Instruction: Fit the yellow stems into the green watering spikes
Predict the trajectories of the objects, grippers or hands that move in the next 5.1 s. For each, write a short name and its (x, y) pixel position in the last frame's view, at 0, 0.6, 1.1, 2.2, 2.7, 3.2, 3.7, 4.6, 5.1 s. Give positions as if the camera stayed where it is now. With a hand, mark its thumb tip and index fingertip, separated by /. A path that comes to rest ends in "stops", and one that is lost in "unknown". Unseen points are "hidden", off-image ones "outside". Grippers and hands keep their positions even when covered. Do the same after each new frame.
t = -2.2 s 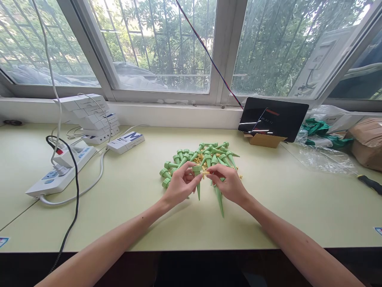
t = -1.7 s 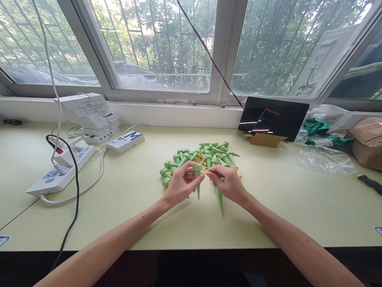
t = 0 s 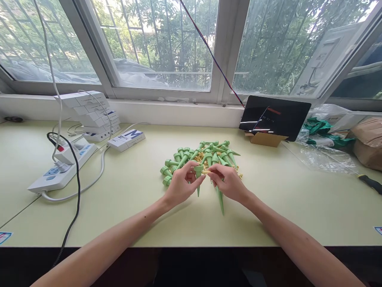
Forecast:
right hand: (209, 173)/(209, 177) (209, 174)/(208, 174) (210, 171)/(212, 182) (208, 174)/(209, 175) (210, 171)/(216, 183) (209, 173)/(209, 175) (210, 172)/(214, 183) (209, 174)/(208, 181) (210, 175)/(211, 183)

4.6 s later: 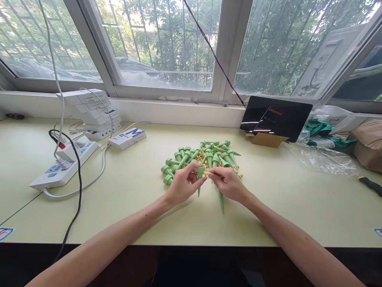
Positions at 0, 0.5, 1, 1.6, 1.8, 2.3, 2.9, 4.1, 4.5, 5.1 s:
green watering spike: (199, 180) (199, 180) (199, 180) (200, 180) (202, 182) (208, 189) (209, 195) stops
green watering spike: (169, 181) (169, 181) (169, 181) (169, 181) (169, 181) (169, 181) (169, 181) (169, 181) (176, 187) (178, 194)
left hand: (206, 179)/(202, 170) (206, 179)/(201, 172) (206, 179)/(202, 173) (205, 172)/(201, 168) (205, 172)/(202, 169) (207, 179)/(208, 181) (206, 182)/(208, 185) (178, 168)/(167, 171) (170, 182)/(161, 182) (172, 186)/(166, 183)
right hand: (209, 174)/(208, 180) (210, 174)/(211, 183) (210, 172)/(212, 183) (213, 165)/(212, 178) (212, 167)/(210, 170) (209, 174)/(205, 172) (209, 178)/(204, 175) (207, 183)/(201, 177) (208, 184)/(202, 180) (210, 185)/(208, 183)

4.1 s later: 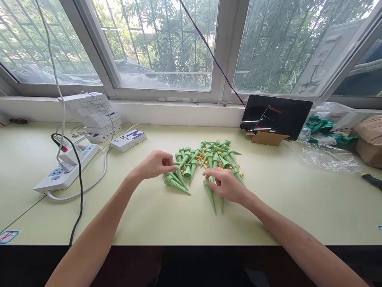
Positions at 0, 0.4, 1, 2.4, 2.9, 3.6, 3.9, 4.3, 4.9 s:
green watering spike: (211, 195) (211, 195) (212, 197) (214, 199) (217, 201) (217, 196) (218, 195) (221, 194) (224, 195)
green watering spike: (222, 200) (222, 200) (223, 202) (228, 206) (233, 208) (233, 206) (233, 205) (234, 203) (234, 201)
green watering spike: (176, 185) (178, 187) (180, 194) (197, 193) (203, 194) (201, 192) (201, 193) (202, 194) (202, 197)
left hand: (179, 169)/(168, 171) (171, 183)/(162, 182) (173, 187)/(167, 184) (200, 180)/(196, 181) (204, 181)/(201, 181) (204, 179)/(201, 181) (206, 180)/(202, 181) (206, 181)/(203, 182) (207, 183)/(203, 184)
right hand: (208, 183)/(202, 178) (209, 184)/(203, 180) (211, 185)/(209, 183) (210, 183)/(206, 185) (209, 183)/(208, 186) (217, 171)/(213, 171) (212, 197)/(220, 177) (219, 196)/(220, 179) (219, 206)/(220, 177)

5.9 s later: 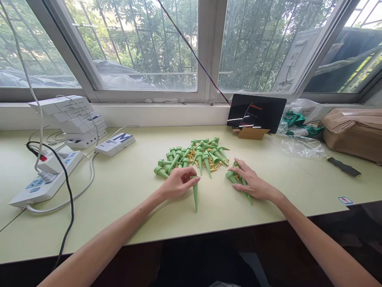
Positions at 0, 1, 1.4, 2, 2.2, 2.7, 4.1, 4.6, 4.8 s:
green watering spike: (245, 187) (238, 180) stops
green watering spike: (195, 193) (195, 191) (195, 190) (196, 191) (196, 191) (196, 191) (196, 177) stops
left hand: (200, 179)/(197, 182) (200, 177)/(198, 180) (199, 176)/(197, 179) (200, 177)/(198, 180) (200, 177)/(198, 180) (200, 178)/(197, 180) (193, 165)/(193, 167) stops
right hand: (233, 185)/(228, 172) (225, 166)/(222, 154) (228, 156)/(225, 160) (229, 161)/(225, 163) (228, 162)/(226, 164) (228, 163)/(226, 166) (202, 165)/(201, 170) (201, 168)/(196, 171) (200, 169)/(194, 172)

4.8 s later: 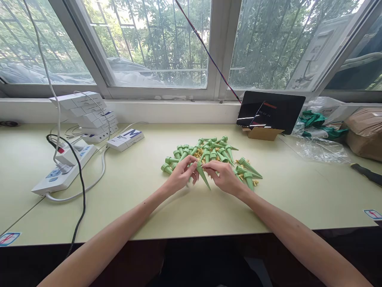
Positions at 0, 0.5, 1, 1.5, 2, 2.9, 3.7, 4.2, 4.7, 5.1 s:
left hand: (199, 163)/(198, 166) (202, 168)/(198, 167) (201, 166)/(200, 168) (198, 161)/(197, 164) (199, 163)/(198, 165) (203, 171)/(201, 171) (203, 172)/(203, 176) (204, 173)/(204, 176) (205, 174)/(204, 177) (205, 174)/(202, 179)

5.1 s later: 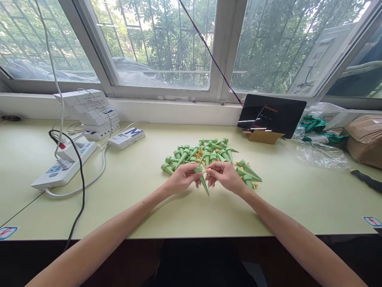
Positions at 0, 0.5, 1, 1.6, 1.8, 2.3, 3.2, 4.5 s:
right hand: (206, 170)/(206, 174) (206, 173)/(212, 182) stops

